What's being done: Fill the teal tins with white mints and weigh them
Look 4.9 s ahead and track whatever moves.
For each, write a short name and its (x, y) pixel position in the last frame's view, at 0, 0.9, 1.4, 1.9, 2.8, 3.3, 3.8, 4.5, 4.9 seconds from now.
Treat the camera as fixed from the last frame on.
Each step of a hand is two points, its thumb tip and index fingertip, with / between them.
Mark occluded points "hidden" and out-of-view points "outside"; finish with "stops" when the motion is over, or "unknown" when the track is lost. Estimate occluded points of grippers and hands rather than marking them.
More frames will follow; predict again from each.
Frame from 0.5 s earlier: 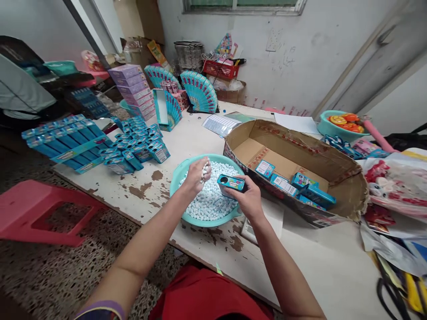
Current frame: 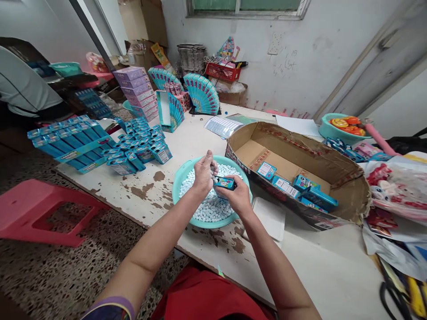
teal mint tin: (224, 185) (274, 207) stops
teal mint tin: (291, 190) (291, 190) (290, 193) (380, 212) (312, 244) (245, 196) (229, 187) (227, 179) (229, 181)
left hand: (212, 150)/(212, 164) (215, 188)/(206, 183) (214, 185)/(207, 182) unknown
right hand: (218, 187)/(223, 178) (274, 209)/(282, 202) (283, 196)/(279, 179) (360, 212)/(349, 185) (308, 245)/(312, 235) (249, 198)/(246, 190) (231, 194)/(234, 169) (232, 171)/(238, 166) (222, 182)/(229, 172)

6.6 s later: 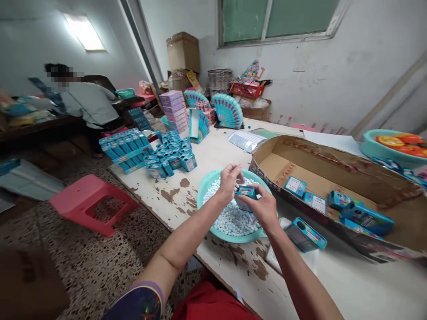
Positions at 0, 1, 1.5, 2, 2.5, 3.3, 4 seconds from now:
teal mint tin: (246, 196) (258, 201) (249, 201) (246, 198) (244, 198) (246, 197) (263, 207)
left hand: (243, 165)/(240, 171) (241, 200)/(235, 195) (235, 168)/(235, 170) (240, 167)/(234, 169) (240, 164)/(235, 173) (240, 161)/(239, 172) (237, 171)/(234, 180)
right hand: (239, 193)/(246, 186) (256, 199)/(265, 190) (243, 200)/(251, 192) (241, 197)/(248, 189) (240, 197)/(247, 189) (240, 197)/(248, 189) (261, 204)/(268, 196)

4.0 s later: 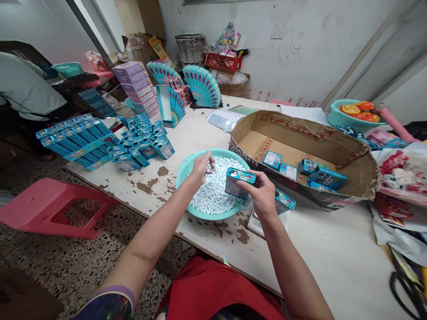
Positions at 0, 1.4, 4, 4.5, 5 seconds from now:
teal mint tin: (284, 201) (284, 201) hidden (165, 171) (165, 171)
teal mint tin: (240, 183) (225, 180) (153, 168) stops
teal mint tin: (328, 178) (328, 178) (328, 178) (320, 175) (380, 223)
left hand: (213, 151)/(212, 161) (208, 144)/(210, 157) unknown
right hand: (237, 181)/(245, 172) (222, 182)/(230, 172) (322, 179)/(335, 170) (317, 168)/(326, 176) (393, 227)/(405, 213)

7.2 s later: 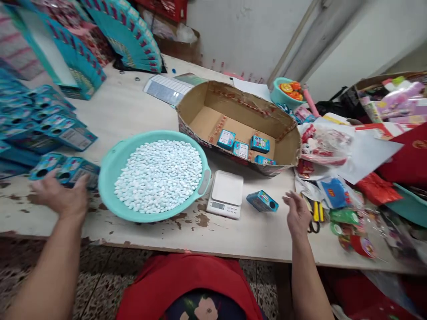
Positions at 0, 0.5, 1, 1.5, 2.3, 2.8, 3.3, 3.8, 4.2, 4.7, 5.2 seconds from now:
teal mint tin: (262, 202) (260, 202) (265, 196) (211, 164) (177, 166) (178, 164) (177, 163) (180, 163) (199, 154) (185, 166) (174, 165)
left hand: (90, 173)/(59, 165) (120, 170)/(102, 158) (176, 166)/(161, 160) unknown
right hand: (289, 199)/(288, 191) (275, 204)/(257, 202) (264, 194)/(270, 185) (205, 160)/(215, 148) (161, 169)/(173, 156) (163, 166)/(172, 154) (164, 165)/(174, 154) (169, 166)/(177, 153) (190, 157)/(199, 144) (173, 170)/(184, 155) (161, 169)/(171, 155)

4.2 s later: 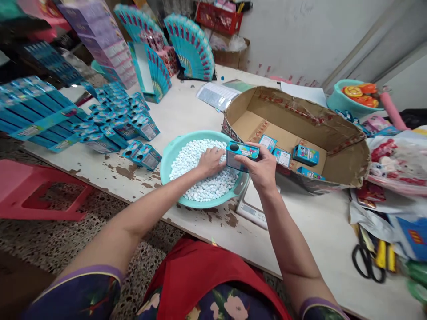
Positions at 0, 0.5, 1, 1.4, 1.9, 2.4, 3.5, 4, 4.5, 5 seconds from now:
teal mint tin: (242, 156) (228, 165) (218, 163) (221, 162) (221, 162) (226, 161) (274, 190) stops
teal mint tin: (306, 156) (306, 156) (306, 156) (306, 156) (306, 156) (306, 156) (306, 156) (305, 155) (333, 131) (239, 170)
left hand: (225, 163)/(223, 159) (203, 135)/(203, 143) (207, 121)/(206, 135) (215, 124)/(210, 133) (219, 127)/(214, 136) (230, 137)/(226, 144) (216, 181)/(218, 168) (210, 173)/(211, 165) (204, 151)/(204, 152) (199, 145)/(199, 149)
right hand: (236, 158)/(245, 146) (220, 167)/(229, 155) (210, 164)/(218, 153) (212, 162)/(220, 152) (213, 163)/(220, 154) (215, 164)/(222, 154) (274, 191)/(283, 184) (302, 163)/(304, 145) (336, 125)/(324, 128) (233, 170)/(236, 159)

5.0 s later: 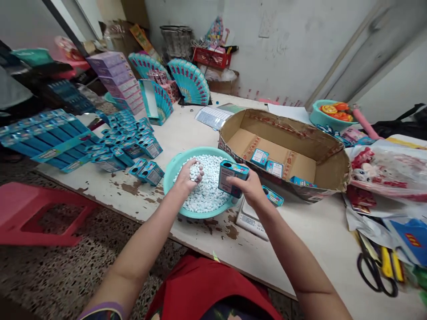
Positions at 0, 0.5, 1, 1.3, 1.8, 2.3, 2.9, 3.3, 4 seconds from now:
teal mint tin: (233, 178) (215, 176) (216, 173) (217, 172) (217, 174) (226, 171) (223, 174) (213, 174) (213, 172)
left hand: (198, 158)/(198, 161) (203, 143)/(200, 146) (205, 142)/(203, 148) (209, 142)/(207, 149) (212, 143)/(211, 149) (213, 169)/(211, 166) (204, 156)/(200, 160) (201, 144)/(199, 148) (210, 144)/(206, 148)
right hand: (228, 177)/(230, 169) (207, 177)/(213, 169) (209, 177)/(213, 167) (210, 176)/(214, 167) (211, 176)/(214, 168) (222, 174)/(227, 164) (217, 176)/(222, 167) (206, 176)/(211, 168) (206, 175)/(211, 167)

